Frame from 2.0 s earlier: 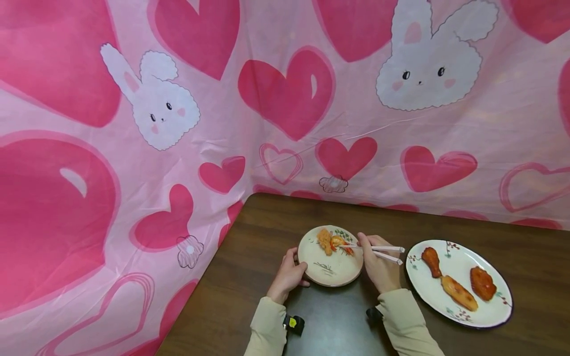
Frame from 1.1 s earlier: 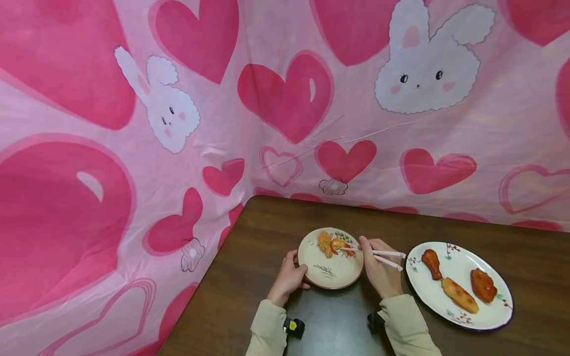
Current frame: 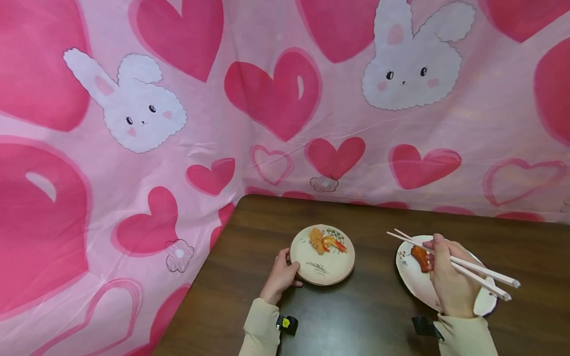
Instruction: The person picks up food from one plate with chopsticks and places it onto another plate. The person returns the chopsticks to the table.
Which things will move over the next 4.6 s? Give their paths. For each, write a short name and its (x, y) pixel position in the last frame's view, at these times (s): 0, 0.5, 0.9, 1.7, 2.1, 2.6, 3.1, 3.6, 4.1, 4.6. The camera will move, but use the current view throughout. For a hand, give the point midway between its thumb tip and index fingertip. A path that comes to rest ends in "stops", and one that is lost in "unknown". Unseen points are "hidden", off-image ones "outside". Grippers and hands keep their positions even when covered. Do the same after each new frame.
pair of pale pink chopsticks: (447, 259) (493, 277) (498, 278) (486, 278) (481, 277) (474, 277) (471, 277) (472, 277) (475, 277) (477, 277)
right hand: (436, 241) (483, 257) (484, 258) (477, 259) (471, 261) (463, 262) (461, 263) (463, 263) (466, 261) (470, 260)

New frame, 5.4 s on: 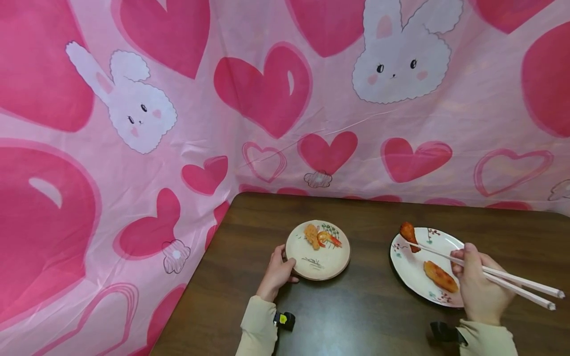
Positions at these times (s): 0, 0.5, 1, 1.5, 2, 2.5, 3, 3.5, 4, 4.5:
pair of pale pink chopsticks: (477, 269) (473, 267) (466, 263) (448, 260) (418, 262) (396, 261) (381, 261) (362, 263) (353, 265) (347, 265)
red-brown chicken drumstick: (409, 234) (399, 232) (394, 229) (376, 226) (351, 234) (337, 240) (325, 244) (315, 252) (310, 258) (306, 259)
right hand: (466, 249) (460, 249) (455, 246) (436, 242) (405, 246) (385, 248) (370, 251) (356, 254) (344, 257) (336, 256)

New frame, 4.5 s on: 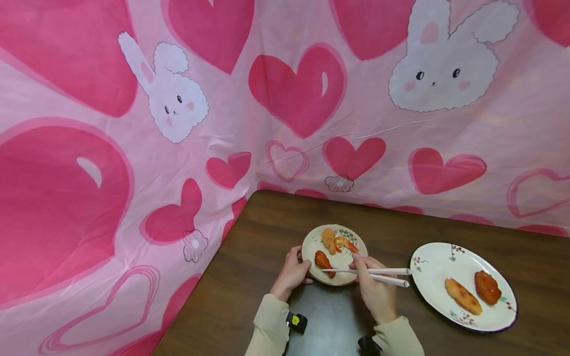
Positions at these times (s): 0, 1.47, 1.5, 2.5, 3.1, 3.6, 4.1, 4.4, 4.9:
pair of pale pink chopsticks: (366, 273) (352, 264) (353, 264) (371, 270) (430, 275) (528, 295) outside outside outside
red-brown chicken drumstick: (323, 262) (319, 249) stops
right hand: (356, 263) (342, 255) (342, 255) (362, 260) (414, 258) (519, 273) outside outside outside

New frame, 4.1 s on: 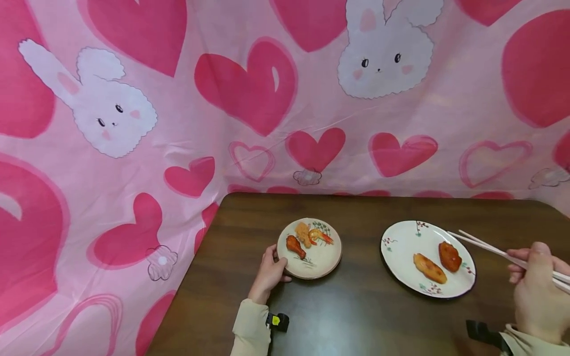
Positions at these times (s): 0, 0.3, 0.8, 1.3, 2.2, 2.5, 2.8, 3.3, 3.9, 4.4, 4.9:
pair of pale pink chopsticks: (525, 264) (529, 267) (524, 271) (522, 276) (501, 271) (505, 273) (506, 276) (505, 277) (505, 276) (505, 277) (500, 276)
red-brown glazed chicken wing: (450, 257) (450, 257) (450, 257) (449, 256) (437, 251) (437, 252) (434, 252) stops
right hand: (532, 250) (541, 252) (538, 256) (535, 262) (505, 254) (521, 260) (524, 263) (520, 262) (523, 264) stops

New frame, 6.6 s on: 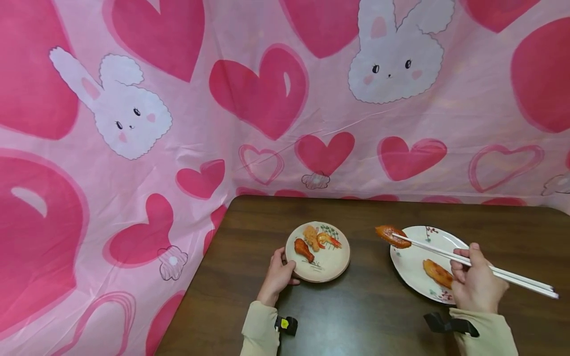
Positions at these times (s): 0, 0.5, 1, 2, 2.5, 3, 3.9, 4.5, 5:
pair of pale pink chopsticks: (468, 262) (430, 255) (403, 255) (368, 263) (365, 260) (368, 261) (430, 269) (505, 292) (493, 296)
red-brown glazed chicken wing: (393, 236) (361, 240) (336, 248) (313, 267) stops
right hand: (472, 246) (432, 241) (402, 241) (363, 252) (361, 252) (363, 254) (418, 256) (492, 276) (479, 281)

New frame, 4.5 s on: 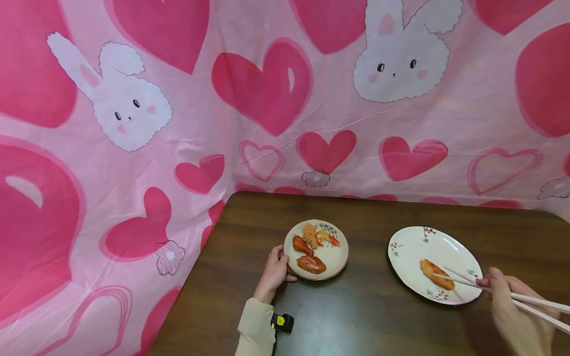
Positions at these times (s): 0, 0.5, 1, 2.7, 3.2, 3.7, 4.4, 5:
pair of pale pink chopsticks: (503, 294) (491, 298) (504, 282) (513, 288) (512, 287) (511, 286) (482, 277) (446, 267)
golden chicken wing: (437, 274) (437, 274) (438, 266) (437, 262) (435, 261) (432, 259) (405, 250) (371, 244)
right hand: (490, 277) (478, 282) (492, 267) (510, 268) unknown

